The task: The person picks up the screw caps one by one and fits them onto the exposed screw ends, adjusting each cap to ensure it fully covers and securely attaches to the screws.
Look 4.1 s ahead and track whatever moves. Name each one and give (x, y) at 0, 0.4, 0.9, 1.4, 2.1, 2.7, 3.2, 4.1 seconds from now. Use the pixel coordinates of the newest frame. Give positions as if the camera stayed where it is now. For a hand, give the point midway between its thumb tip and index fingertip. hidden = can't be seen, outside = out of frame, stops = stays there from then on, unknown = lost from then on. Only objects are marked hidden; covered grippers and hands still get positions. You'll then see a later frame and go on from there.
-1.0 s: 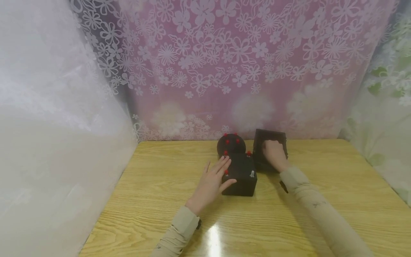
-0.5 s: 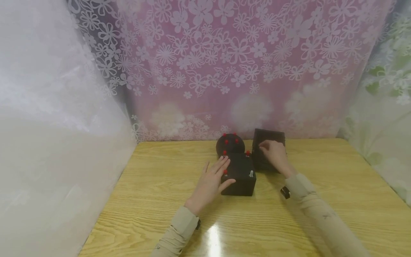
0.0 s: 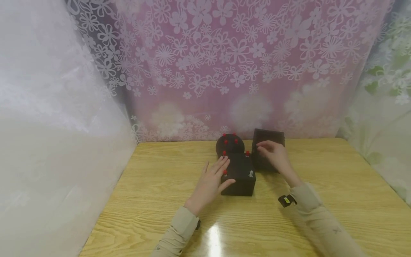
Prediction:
small red screw cap: (258, 148) (260, 152) (258, 154) (255, 162) (252, 168) (251, 170) stops
right hand: (262, 146) (264, 148) (263, 152) (260, 161) (257, 166) (256, 167) (256, 169) (255, 172)

